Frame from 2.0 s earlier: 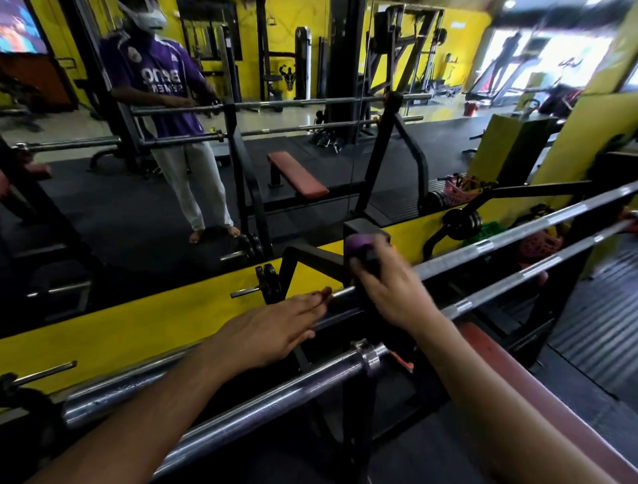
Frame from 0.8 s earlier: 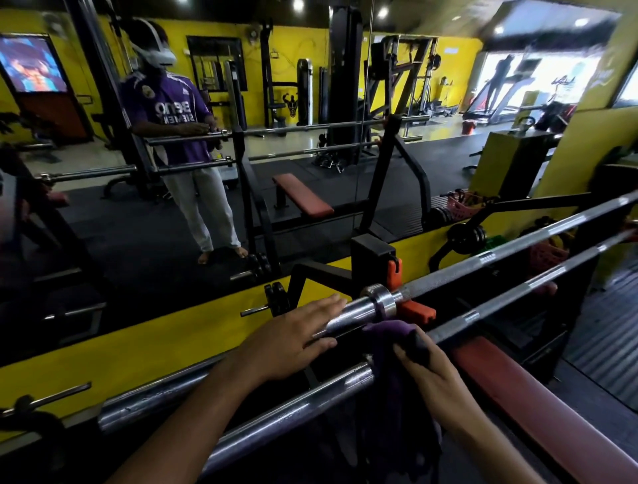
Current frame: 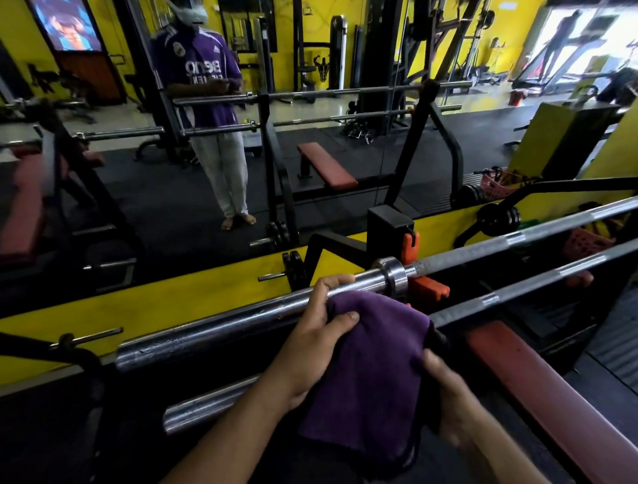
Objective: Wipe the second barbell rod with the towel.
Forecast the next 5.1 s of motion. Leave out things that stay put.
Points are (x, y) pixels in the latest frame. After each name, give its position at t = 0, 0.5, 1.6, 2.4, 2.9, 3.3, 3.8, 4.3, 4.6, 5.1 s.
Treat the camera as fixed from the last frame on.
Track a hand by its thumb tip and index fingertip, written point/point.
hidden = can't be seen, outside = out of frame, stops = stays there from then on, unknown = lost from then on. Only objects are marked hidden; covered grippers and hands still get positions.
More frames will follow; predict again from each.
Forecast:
purple and black towel: (371, 374) (399, 303) (370, 292) (309, 290) (321, 285) (281, 294) (236, 320) (217, 325) (272, 319) (268, 425)
left hand: (354, 315)/(359, 285) (266, 326)/(282, 293) (207, 353)/(234, 316) (207, 352)/(233, 317) (199, 353)/(230, 314) (143, 365)/(171, 329) (124, 373)/(151, 339) (128, 373)/(151, 338) (128, 371)/(152, 340) (249, 275)/(279, 258)
right hand: (424, 375)/(384, 346) (391, 271)/(389, 277) (324, 271)/(340, 272) (288, 323)/(295, 289) (320, 260)/(327, 247) (269, 290)/(286, 279) (211, 357)/(233, 314) (200, 361)/(212, 321) (229, 305)/(246, 299) (275, 417)/(262, 383)

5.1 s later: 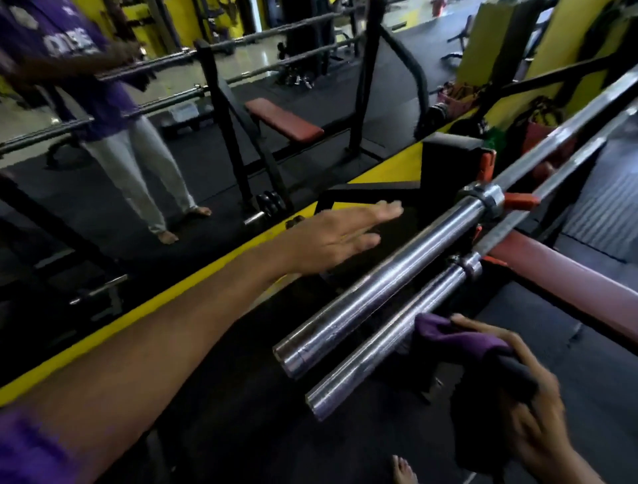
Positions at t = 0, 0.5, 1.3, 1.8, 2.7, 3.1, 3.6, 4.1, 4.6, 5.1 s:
purple and black towel: (478, 369) (324, 310) (313, 325) (278, 387) (451, 233) (430, 239) (435, 241) (435, 242) (408, 268) (399, 270)
left hand: (381, 238)/(400, 211) (426, 255)/(451, 244) (425, 251)/(449, 242) (425, 252)/(449, 242) (420, 269)/(437, 231) (412, 277)/(424, 238) (409, 275)/(419, 239) (391, 302)/(400, 262) (348, 324)/(316, 292) (365, 314)/(317, 308)
right hand: (471, 362)/(455, 335) (303, 343)/(308, 301) (307, 327)/(316, 300) (275, 418)/(279, 377) (490, 224)/(475, 218) (462, 230)/(418, 235) (469, 226)/(437, 232) (465, 226)/(450, 232) (440, 246)/(422, 248) (423, 255)/(392, 269)

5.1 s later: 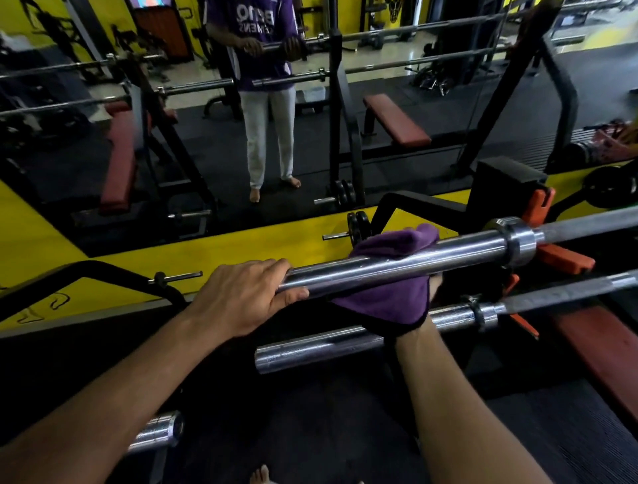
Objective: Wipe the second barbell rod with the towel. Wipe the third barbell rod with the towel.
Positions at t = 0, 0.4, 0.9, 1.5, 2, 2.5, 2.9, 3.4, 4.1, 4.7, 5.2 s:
purple and black towel: (391, 279) (349, 336) (289, 295) (256, 316) (258, 404) outside outside outside hidden hidden hidden
left hand: (305, 288)/(283, 271) (260, 282)/(264, 249) (192, 296)/(220, 258) (192, 319)/(228, 285) (203, 345)/(229, 307) (467, 464)/(461, 438) outside outside unknown
right hand: (421, 274)/(387, 276) (387, 293)/(373, 292) (324, 290)/(292, 286) (297, 297)/(269, 293) (279, 355)/(270, 371) (510, 480)/(500, 464) outside unknown

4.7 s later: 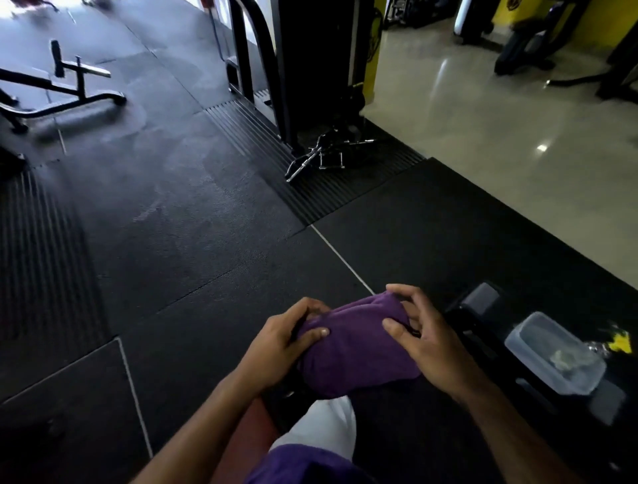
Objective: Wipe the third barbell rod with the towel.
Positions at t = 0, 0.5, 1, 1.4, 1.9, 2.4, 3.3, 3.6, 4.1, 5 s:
purple and black towel: (357, 344) (276, 174) (133, 152) (72, 177) outside outside outside outside outside outside
left hand: (326, 321)/(326, 308) (251, 179)/(248, 170) (135, 144)/(128, 153) (101, 162)/(98, 168) outside outside outside outside outside outside
right hand: (379, 313)/(380, 285) (296, 152)/(293, 142) (180, 126)/(192, 146) (55, 162)/(76, 191) outside outside outside outside outside outside

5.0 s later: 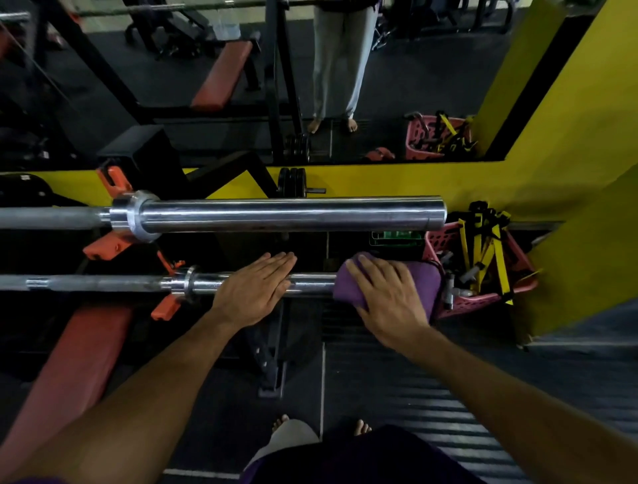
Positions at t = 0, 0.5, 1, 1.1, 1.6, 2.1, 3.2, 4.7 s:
purple and black towel: (387, 285) (386, 342) (326, 314) (317, 293) (282, 294) (300, 300) (226, 296) (205, 322)
left hand: (286, 280)/(288, 258) (248, 279)/(257, 247) (188, 288)/(210, 262) (188, 291)/(211, 267) (188, 292)/(207, 268) (184, 293)/(207, 271) (151, 300)/(174, 273) (145, 298)/(166, 270)
right hand: (361, 311)/(355, 269) (413, 302)/(398, 304) (330, 281)/(344, 278) (311, 280)/(336, 271) (265, 290)/(280, 266) (279, 277)/(298, 269) (187, 281)/(206, 260) (197, 317)/(199, 302)

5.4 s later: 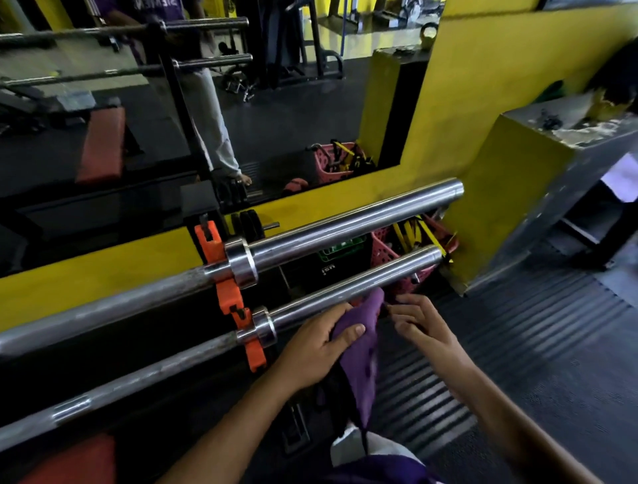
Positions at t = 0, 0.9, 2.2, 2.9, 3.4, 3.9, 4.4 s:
purple and black towel: (359, 354) (448, 312) (384, 272) (388, 278) (376, 279) (363, 281) (288, 321)
left hand: (361, 324)/(358, 314) (349, 300)/(359, 273) (337, 302)/(353, 282) (304, 307)/(315, 284) unknown
right hand: (400, 325)/(398, 308) (497, 289)/(450, 288) (420, 267)/(396, 254) (404, 273)/(395, 269) unknown

